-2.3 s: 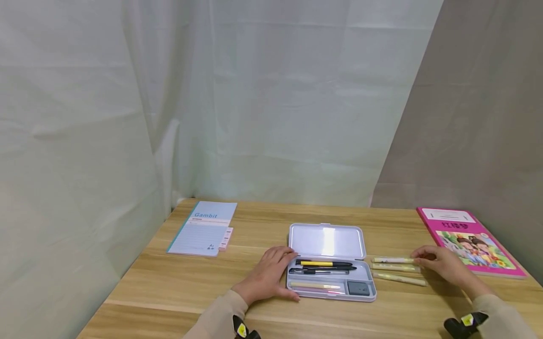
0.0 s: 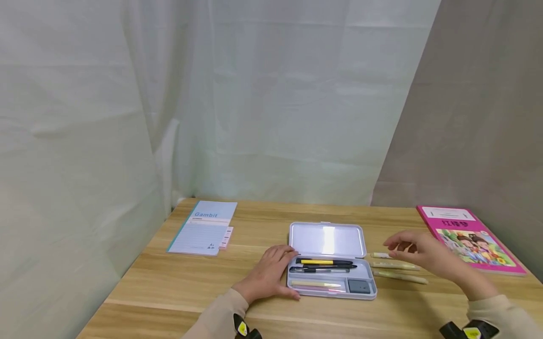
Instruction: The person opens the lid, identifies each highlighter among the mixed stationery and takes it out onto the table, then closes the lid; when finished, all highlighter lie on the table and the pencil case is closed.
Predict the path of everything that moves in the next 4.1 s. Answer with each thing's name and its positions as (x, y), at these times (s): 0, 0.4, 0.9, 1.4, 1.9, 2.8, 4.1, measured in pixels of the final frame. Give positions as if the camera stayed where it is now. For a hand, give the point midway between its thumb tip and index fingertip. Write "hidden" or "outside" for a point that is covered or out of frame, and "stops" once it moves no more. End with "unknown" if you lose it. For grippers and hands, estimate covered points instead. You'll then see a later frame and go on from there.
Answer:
right hand: (380, 251) (361, 266) (339, 281) (327, 289) (321, 290) (322, 290) (330, 282)

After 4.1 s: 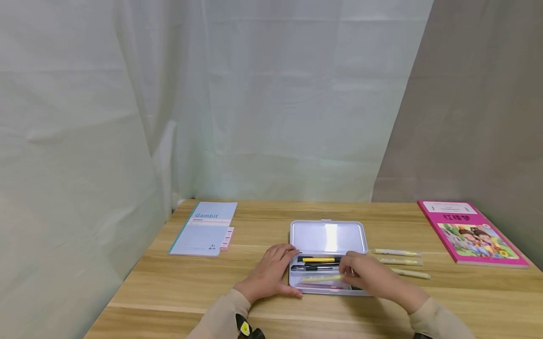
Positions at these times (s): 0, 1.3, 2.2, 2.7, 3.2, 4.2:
pale yellow highlighter: (325, 278) (356, 273) (386, 275) (398, 276) (400, 280) (402, 282)
right hand: (332, 279) (367, 273) (398, 279) (410, 282) (414, 286) (416, 288)

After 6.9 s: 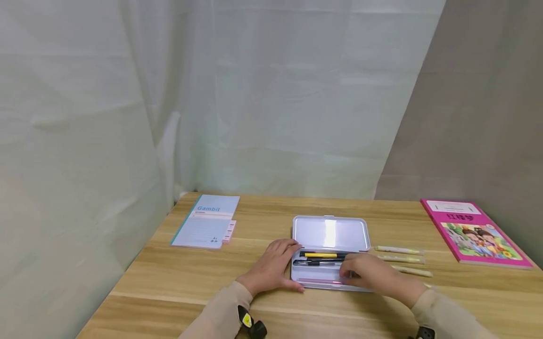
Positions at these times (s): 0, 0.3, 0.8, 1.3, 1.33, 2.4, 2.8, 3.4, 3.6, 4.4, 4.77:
pink highlighter: (322, 282) (322, 280) (322, 280) (325, 277) (325, 277) (346, 266) (359, 262) (389, 268) (397, 273) (415, 286) (411, 288)
right hand: (334, 281) (332, 282) (333, 281) (335, 277) (335, 277) (360, 267) (376, 264) (405, 276) (414, 281) (436, 298) (431, 299)

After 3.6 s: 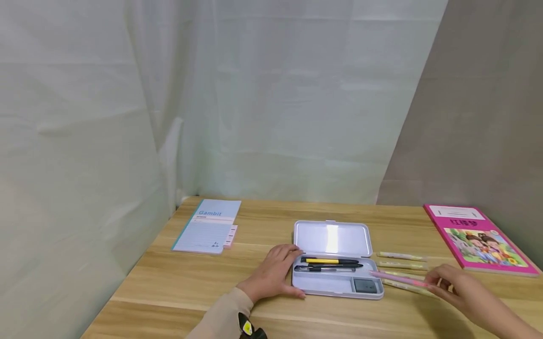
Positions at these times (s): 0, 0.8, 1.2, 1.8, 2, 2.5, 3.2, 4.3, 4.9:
pink highlighter: (400, 280) (418, 293) (415, 296) stops
right hand: (417, 288) (440, 306) (435, 307) (431, 306) (433, 306) (436, 302) (412, 272) (363, 248) (363, 250)

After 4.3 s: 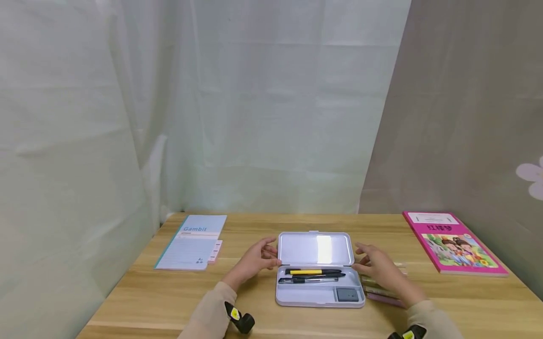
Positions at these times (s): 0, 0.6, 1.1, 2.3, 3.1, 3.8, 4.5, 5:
translucent white pencil case: (318, 269) (318, 270) (318, 269) (319, 271) (319, 273) (319, 278) (319, 283) (320, 283)
left hand: (270, 251) (272, 255) (272, 254) (272, 257) (273, 259) (275, 259) (282, 269) (283, 271)
right hand: (345, 257) (345, 259) (345, 257) (346, 241) (340, 240) (343, 254) (346, 273) (344, 282)

